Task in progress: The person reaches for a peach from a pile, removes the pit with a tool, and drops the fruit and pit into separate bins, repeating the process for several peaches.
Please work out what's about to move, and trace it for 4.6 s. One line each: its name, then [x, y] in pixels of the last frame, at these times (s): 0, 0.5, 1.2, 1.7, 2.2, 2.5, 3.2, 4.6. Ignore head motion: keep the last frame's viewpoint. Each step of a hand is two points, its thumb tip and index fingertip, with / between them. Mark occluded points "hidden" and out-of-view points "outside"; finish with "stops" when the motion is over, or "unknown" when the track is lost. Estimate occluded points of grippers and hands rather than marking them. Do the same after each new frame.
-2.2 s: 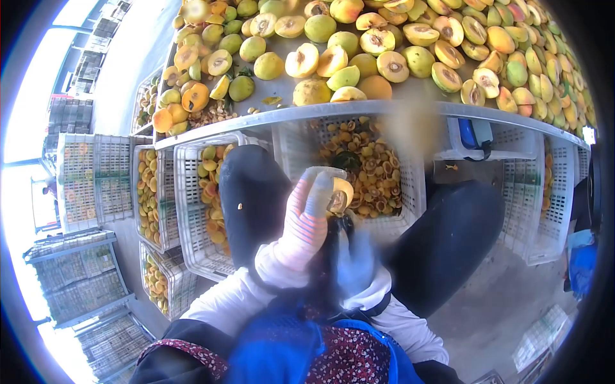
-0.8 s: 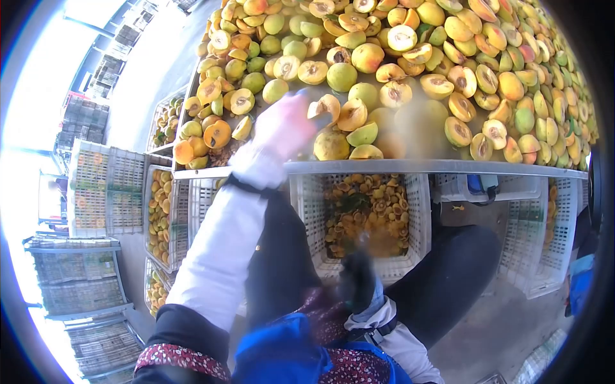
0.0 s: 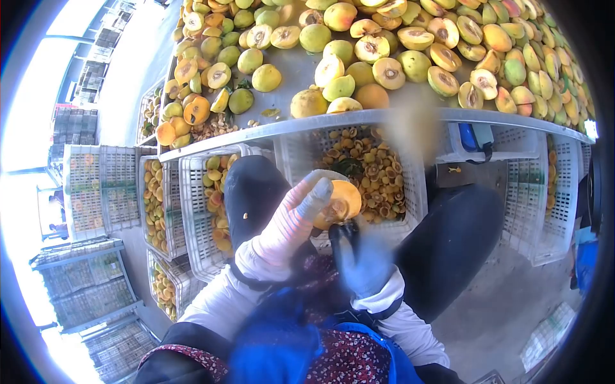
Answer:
metal pitting tool: [348, 226] [356, 236] [359, 238] [352, 236] [349, 244] [353, 227] [346, 201] [340, 236]
orange peach half: [339, 203] [356, 214] [356, 216] [353, 216] [356, 222] [269, 211] hidden hidden
yellow-green peach half: [266, 78] [266, 78] [266, 78] [266, 78] [266, 78] [266, 78] [294, 79] [333, 215]
left hand: [327, 182]/[345, 182] [344, 200]/[351, 194] [337, 213]/[347, 198] [364, 207]/[364, 206] [348, 199]/[366, 217] [238, 186]/[268, 185] [305, 91]/[296, 74] [319, 204]/[329, 195]
right hand: [333, 236]/[350, 216] [341, 248]/[347, 227] [345, 247]/[351, 227] [339, 258]/[338, 241] [360, 237]/[347, 264] [362, 230]/[349, 251] [352, 213]/[333, 232] [334, 246]/[340, 228]

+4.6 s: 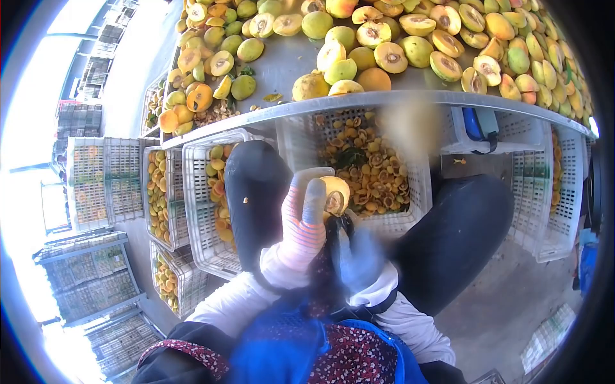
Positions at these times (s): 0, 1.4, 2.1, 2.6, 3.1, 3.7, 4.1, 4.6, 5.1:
metal pitting tool: [341, 220] [348, 223] [348, 225] hidden hidden hidden hidden [356, 177] [358, 166]
yellow-green peach half: [333, 196] [346, 202] [352, 202] [348, 201] [342, 195] [319, 197] hidden hidden hidden
left hand: [319, 183]/[330, 175] [340, 187]/[347, 183] [346, 179]/[365, 186] [339, 184]/[355, 192] [340, 176]/[351, 183] [318, 180]/[320, 178] [197, 93]/[192, 82] [236, 34]/[226, 24] [304, 77]/[294, 63]
right hand: [335, 230]/[342, 211] [342, 237]/[342, 225] [358, 219]/[344, 244] [357, 219]/[348, 248] [352, 214]/[333, 239] [363, 204]/[344, 219] [357, 196]/[345, 213] [354, 183]/[339, 200] [345, 196]/[339, 187]

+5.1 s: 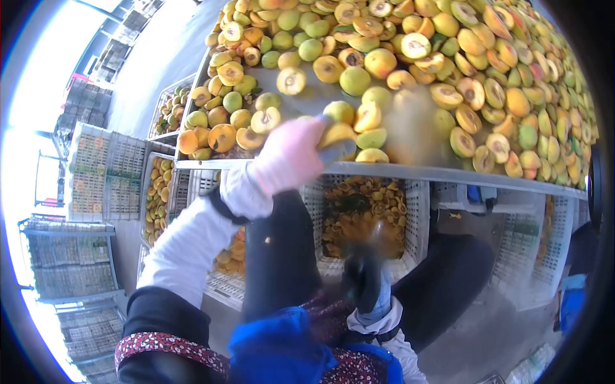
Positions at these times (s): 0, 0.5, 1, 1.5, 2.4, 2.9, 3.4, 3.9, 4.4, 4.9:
metal pitting tool: [376, 233] [359, 261] [347, 275] [354, 273] [357, 272] [355, 274] [346, 289] [360, 259] [361, 244] [346, 260]
yellow peach half: [337, 137] [353, 242] [340, 263] [355, 259] [355, 259] [357, 262] [356, 264] [250, 230] hidden hidden
yellow-green peach half: hidden [310, 136] [310, 136] [310, 136] [310, 136] [310, 136] [310, 136] [310, 136] [315, 128] [342, 242]
left hand: [344, 148]/[335, 129] [346, 238]/[356, 215] [345, 242]/[354, 243] [348, 245]/[360, 238] [344, 246]/[356, 239] [351, 251]/[361, 246] [368, 258]/[373, 256] [241, 217]/[249, 203] [311, 144]/[304, 122] [335, 230]/[348, 217]
right hand: [362, 259]/[355, 247] [347, 272]/[350, 259] [342, 284]/[351, 270] [341, 291]/[352, 274] [346, 288]/[354, 271] [347, 288]/[356, 271] [356, 284]/[338, 305] [368, 265]/[351, 283] [363, 256]/[346, 266] [339, 272]/[348, 253]

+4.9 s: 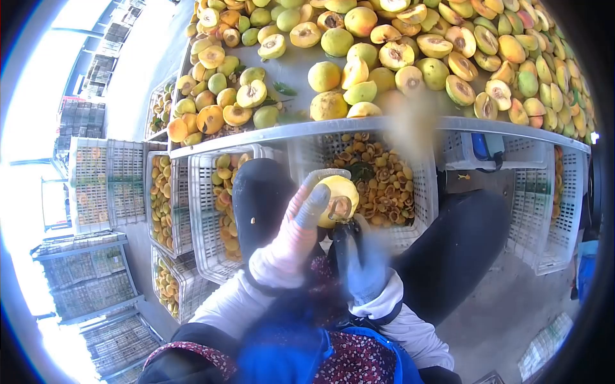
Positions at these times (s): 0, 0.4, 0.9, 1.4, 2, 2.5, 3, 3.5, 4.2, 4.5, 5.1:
metal pitting tool: [347, 225] [354, 240] [356, 236] [361, 252] [359, 218] [362, 202] [347, 233] [360, 248] [359, 245] [360, 251] [354, 256]
yellow-green peach half: [337, 201] [347, 218] [354, 224] [360, 227] hidden hidden hidden hidden hidden hidden hidden
pale yellow peach half: [252, 93] [252, 93] [252, 93] [252, 93] [252, 93] [290, 94] [337, 213] [354, 227] [360, 225] [361, 222] [356, 225]
left hand: [327, 187]/[343, 175] [338, 205]/[350, 193] [372, 209]/[374, 211] [365, 211]/[377, 208] [222, 167]/[208, 151] [299, 107]/[286, 82] [333, 190]/[347, 190] [354, 210]/[360, 207] [369, 221]/[370, 207] [374, 221]/[373, 206] [374, 231]/[376, 217]
right hand: [340, 238]/[349, 216] [348, 250]/[353, 228] [346, 266]/[353, 237] [369, 242]/[361, 271] [365, 225]/[349, 246] [372, 210]/[350, 234] [339, 244]/[351, 228] [353, 257]/[354, 241] [363, 253]/[346, 266] [369, 240]/[355, 266] [362, 247]/[343, 274]

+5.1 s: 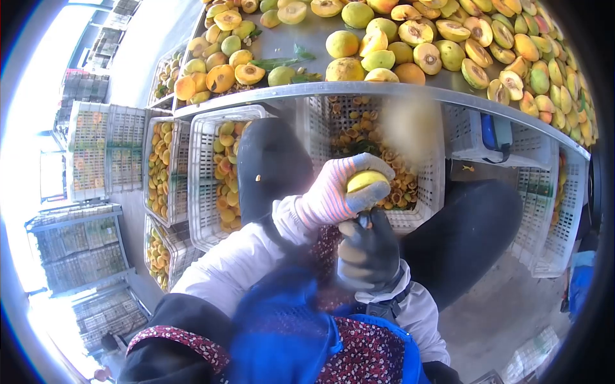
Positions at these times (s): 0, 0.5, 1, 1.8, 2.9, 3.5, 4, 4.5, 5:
metal pitting tool: [365, 219] [372, 208] [364, 192] [383, 167] [379, 189] [381, 191] [358, 212] [384, 205] [374, 183]
pale yellow peach half: [368, 186] [378, 186] [265, 159] hidden hidden hidden hidden hidden hidden
green peach half: [282, 77] [282, 77] [282, 77] [314, 72] [365, 182] [354, 187] [359, 190] [361, 197] hidden
left hand: [389, 190]/[390, 180] [371, 160]/[388, 177] [256, 140]/[269, 136] [320, 71]/[324, 60] [373, 173]/[374, 171] [343, 161]/[359, 166] [355, 168]/[367, 173] [359, 165]/[378, 185] [238, 78]/[225, 73]
right hand: [373, 211]/[353, 236] [381, 202]/[373, 229] [372, 200]/[356, 219] [375, 181]/[357, 192] [365, 203]/[378, 197] [359, 209]/[377, 197] [346, 233]/[353, 216] [395, 202]/[379, 227] [371, 190]/[355, 207]

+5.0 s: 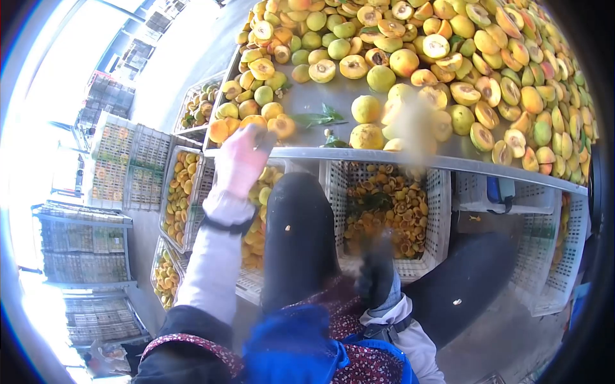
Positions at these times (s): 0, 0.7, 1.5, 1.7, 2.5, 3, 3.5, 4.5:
metal pitting tool: [384, 240] [369, 250] [370, 258] [375, 256] [397, 258] hidden hidden hidden
orange peach half: [281, 127] [363, 233] [372, 244] [374, 242] [355, 245] hidden hidden hidden
left hand: [274, 138]/[262, 130] [358, 208]/[373, 214] [385, 234]/[386, 237] [386, 234]/[388, 237] [347, 222]/[365, 230] [219, 255]/[224, 249] [232, 229]/[231, 226] [370, 131]/[369, 111]
right hand: [382, 246]/[366, 260] [363, 259]/[371, 245] [363, 281]/[355, 275] [373, 269]/[357, 282] [407, 256]/[394, 279] [301, 244]/[294, 256] [291, 238]/[285, 249] [383, 227]/[375, 228]

